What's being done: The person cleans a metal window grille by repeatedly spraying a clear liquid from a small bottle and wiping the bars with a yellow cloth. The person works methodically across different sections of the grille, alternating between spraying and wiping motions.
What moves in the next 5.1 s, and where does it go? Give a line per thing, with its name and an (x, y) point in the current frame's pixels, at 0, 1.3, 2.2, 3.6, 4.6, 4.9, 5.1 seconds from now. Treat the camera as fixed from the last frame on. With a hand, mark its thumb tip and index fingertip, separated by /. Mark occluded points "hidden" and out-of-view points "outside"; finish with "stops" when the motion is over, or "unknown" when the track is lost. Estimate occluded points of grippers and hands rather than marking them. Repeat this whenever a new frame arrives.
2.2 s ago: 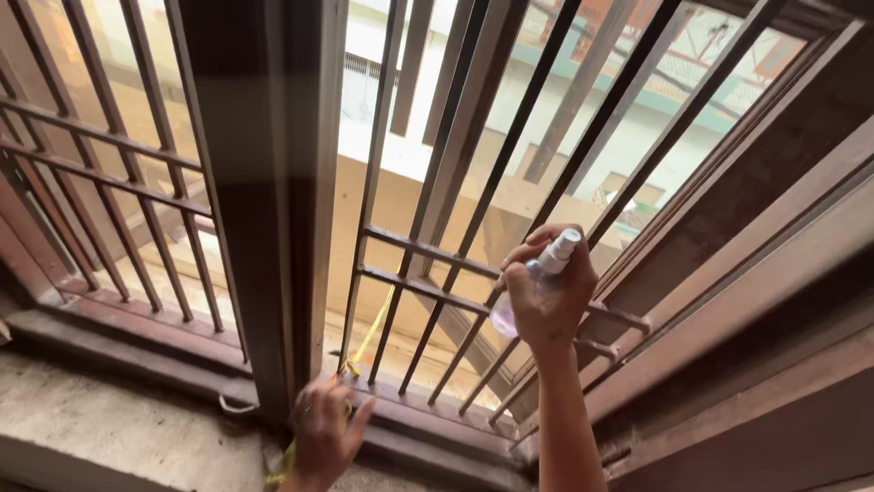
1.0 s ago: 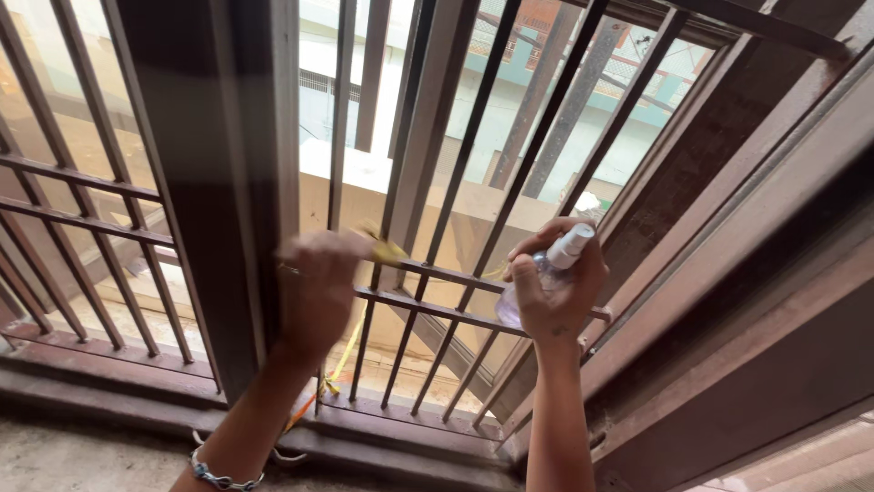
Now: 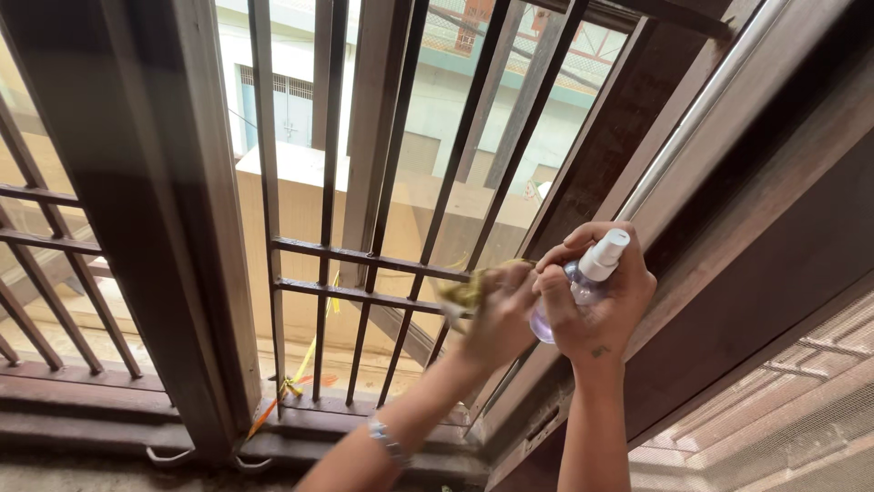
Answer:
small clear spray bottle: (578, 287) (495, 211) (421, 123) (424, 112) (426, 115) (487, 121) (485, 118)
yellow cloth: (471, 294) (312, 242) (297, 46) (293, 171) (334, 277) (356, 243) (351, 240)
left hand: (536, 308)/(542, 286) (315, 216)/(319, 206) (284, 29)/(285, 4) (288, 158)/(296, 134) (310, 284)/(310, 270) (360, 257)/(363, 240) (360, 263)/(360, 244)
right hand: (554, 259)/(570, 239) (467, 194)/(471, 172) (389, 114)/(393, 94) (374, 79)/(390, 25) (394, 85)/(383, 30) (474, 84)/(481, 25) (480, 86)/(493, 31)

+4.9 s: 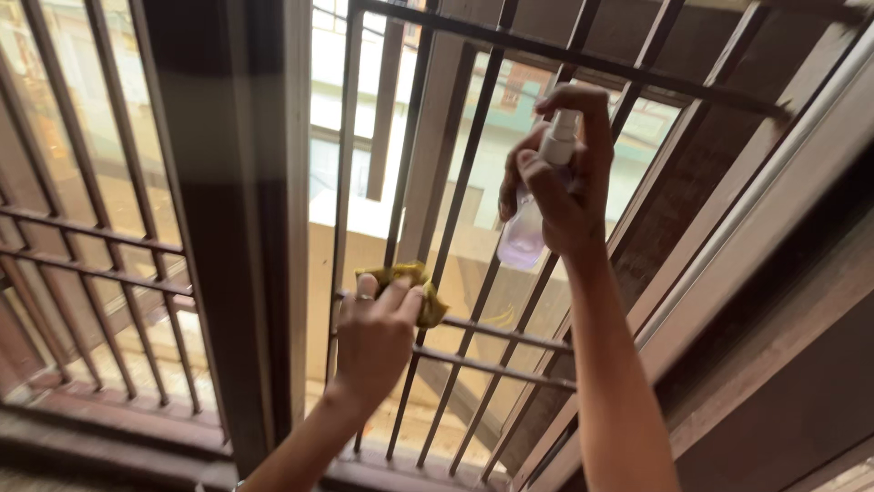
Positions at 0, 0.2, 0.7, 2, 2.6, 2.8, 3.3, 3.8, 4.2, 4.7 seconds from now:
small clear spray bottle: (539, 189) (537, 186) (533, 200) (493, 145) (486, 140) (489, 144) (486, 139) (597, 153) (580, 165) (582, 161)
yellow cloth: (406, 291) (401, 288) (405, 288) (362, 98) (403, 126) (412, 170) (424, 284) (432, 287) (496, 144) (436, 281)
left hand: (408, 305)/(413, 289) (408, 310)/(409, 293) (415, 320)/(419, 293) (355, 150)/(352, 125) (408, 166)/(399, 146) (417, 188)/(406, 163) (421, 306)/(428, 296) (411, 309)/(428, 285) (470, 180)/(488, 161) (461, 328)/(461, 308)
right hand: (528, 156)/(537, 108) (533, 157)/(548, 113) (523, 173)/(539, 123) (477, 118)/(475, 72) (473, 116)/(474, 71) (475, 117)/(476, 69) (476, 113)/(473, 58) (600, 123)/(626, 79) (569, 139)/(592, 108) (572, 138)/(598, 105)

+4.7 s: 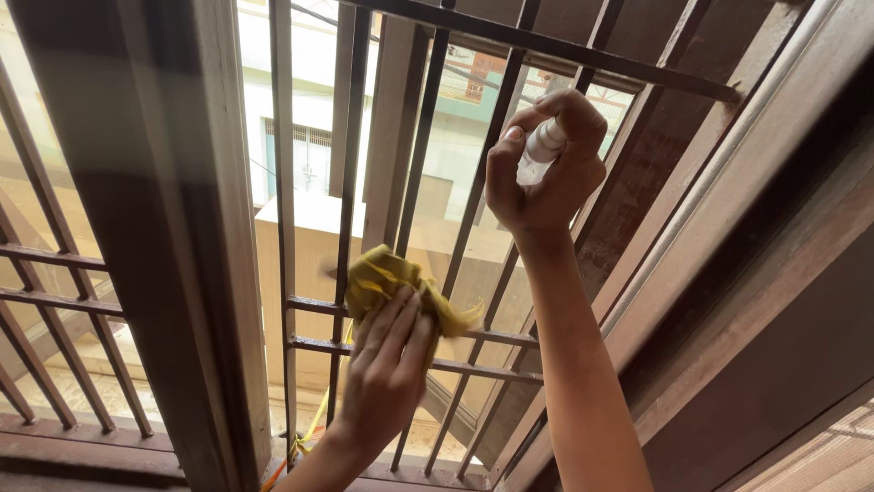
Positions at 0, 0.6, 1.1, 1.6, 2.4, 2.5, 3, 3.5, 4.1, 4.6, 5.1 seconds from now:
small clear spray bottle: (537, 157) (540, 163) (579, 181) (567, 193) (652, 168) (645, 171) (650, 194) (647, 192) (730, 196) (678, 214) (650, 239)
yellow cloth: (396, 287) (456, 313) (502, 185) (476, 306) (559, 153) (591, 109) (529, 326) (540, 315) (652, 105) (565, 329) (579, 371)
left hand: (425, 334)/(424, 313) (442, 330)/(446, 323) (482, 215)/(494, 193) (459, 343)/(472, 311) (548, 188)/(552, 161) (573, 148)/(588, 122) (509, 350)/(515, 335) (519, 346)/(523, 325) (648, 166)/(661, 135) (570, 365)/(576, 348) (564, 355)/(568, 340)
right hand: (525, 132)/(549, 97) (532, 123)/(557, 89) (592, 155)/(630, 110) (560, 146)/(573, 104) (642, 118)/(677, 62) (639, 125)/(667, 72) (640, 142)/(663, 92) (641, 148)/(669, 98) (729, 151)/(765, 109) (657, 173)/(678, 129) (630, 200)/(633, 150)

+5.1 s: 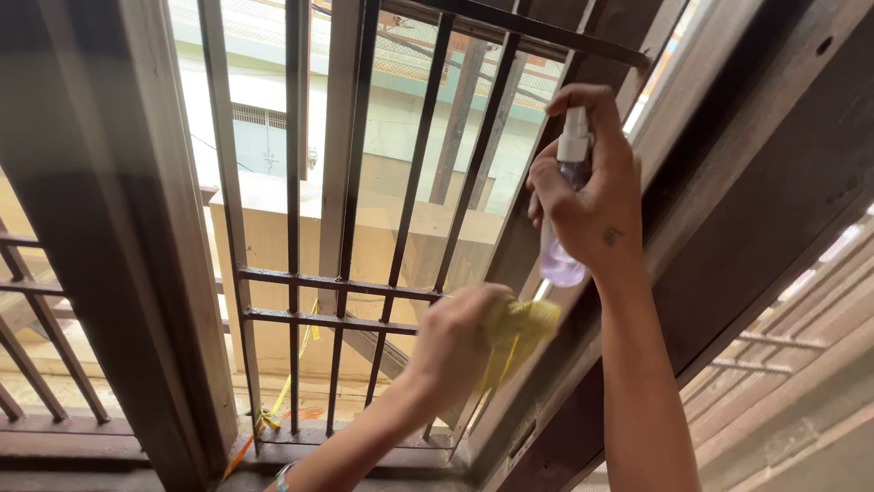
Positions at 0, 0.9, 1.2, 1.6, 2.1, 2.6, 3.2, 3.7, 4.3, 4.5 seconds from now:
small clear spray bottle: (568, 195) (420, 243) (378, 240) (407, 261) (560, 192) (515, 186) (520, 197) (518, 199) (349, 95) (270, 59)
yellow cloth: (519, 328) (463, 310) (465, 324) (478, 363) (635, 122) (599, 143) (528, 270) (536, 253) (618, 87) outside
left hand: (506, 314)/(509, 300) (423, 275)/(417, 239) (411, 288)/(430, 232) (426, 320)/(482, 273) (551, 236)/(554, 186) (514, 238)/(538, 130) (515, 243)/(549, 169) (508, 245)/(540, 168) (393, 122)/outside (329, 84)/outside
right hand: (551, 161)/(550, 113) (483, 287)/(469, 283) (481, 282)/(480, 262) (471, 297)/(471, 272) (606, 155)/(631, 138) (601, 154)/(652, 114) (545, 254)/(579, 227) (548, 236)/(539, 241) (629, 74)/(641, 37) (523, 7)/outside

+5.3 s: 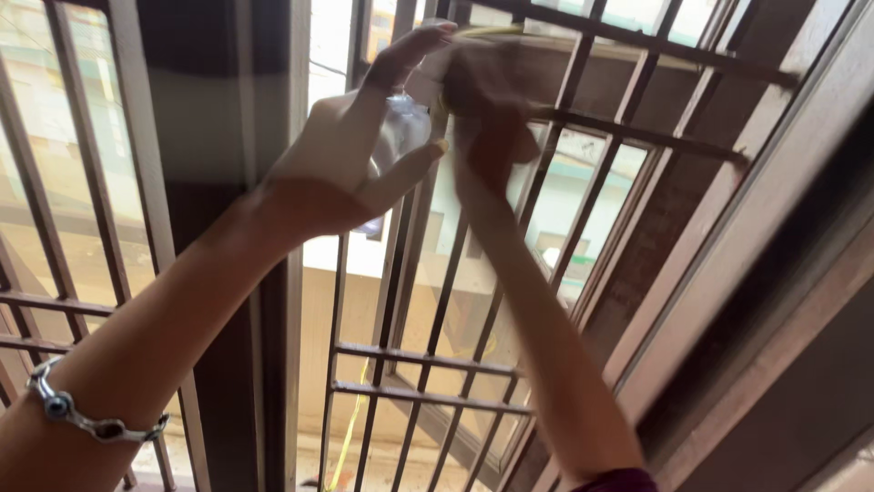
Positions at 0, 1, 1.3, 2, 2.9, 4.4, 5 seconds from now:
yellow cloth: (471, 57) (459, 53) (703, 124) (698, 130) (589, 25) (619, 93) (482, 52)
left hand: (430, 147)/(404, 25) (427, 130)/(416, 9) (424, 131)/(420, 9) (429, 145)/(435, 27) (431, 132)/(430, 12) (418, 149)/(413, 32) (428, 153)/(424, 48)
right hand: (450, 59)/(450, 36) (457, 86)/(449, 61) (746, 134)/(769, 150) (718, 119)/(766, 129) (628, 24)/(632, 18) (669, 90)/(662, 96) (477, 58)/(458, 38)

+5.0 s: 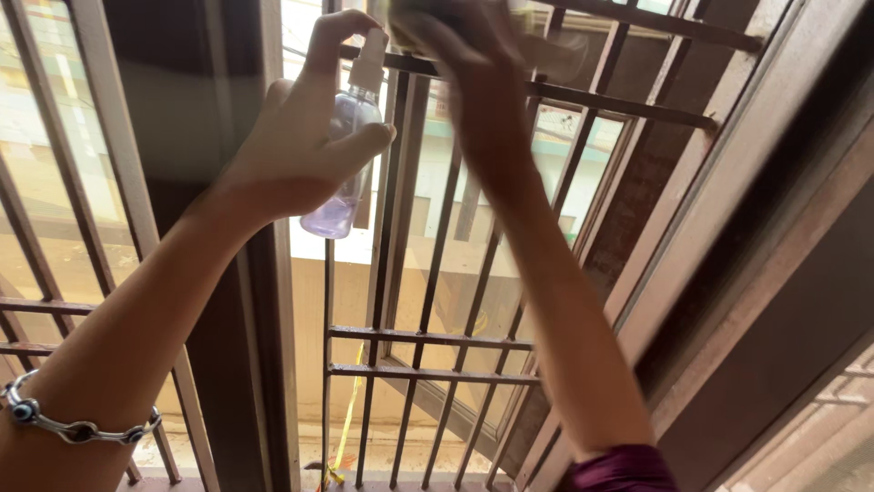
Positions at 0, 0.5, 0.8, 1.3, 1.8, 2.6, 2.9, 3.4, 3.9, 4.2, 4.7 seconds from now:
small clear spray bottle: (347, 137) (342, 138) (340, 138) (490, 249) (483, 279) (483, 290) (477, 293) (479, 290) (459, 278) (352, 281) (338, 276)
yellow cloth: (430, 25) (664, 101) (529, 264) (558, 178) (600, 230) (562, 303) (515, 304) (563, 333) (502, 327) (508, 328) (451, 323)
left hand: (383, 131)/(369, 22) (373, 137)/(349, 5) (371, 134)/(346, 16) (512, 249)/(504, 166) (501, 294)/(505, 239) (501, 301)/(501, 241) (502, 307)/(501, 249) (503, 306)/(500, 249) (486, 294)/(484, 237) (388, 302)/(382, 233) (362, 288)/(370, 221)
right hand: (425, 31)/(404, 11) (650, 160)/(685, 139) (527, 300)/(532, 286) (532, 206)/(553, 191) (617, 241)/(626, 217) (558, 333)/(563, 317) (548, 332)/(541, 310) (600, 355)/(601, 337) (504, 337)/(505, 320) (503, 339)/(502, 324) (465, 333)/(468, 323)

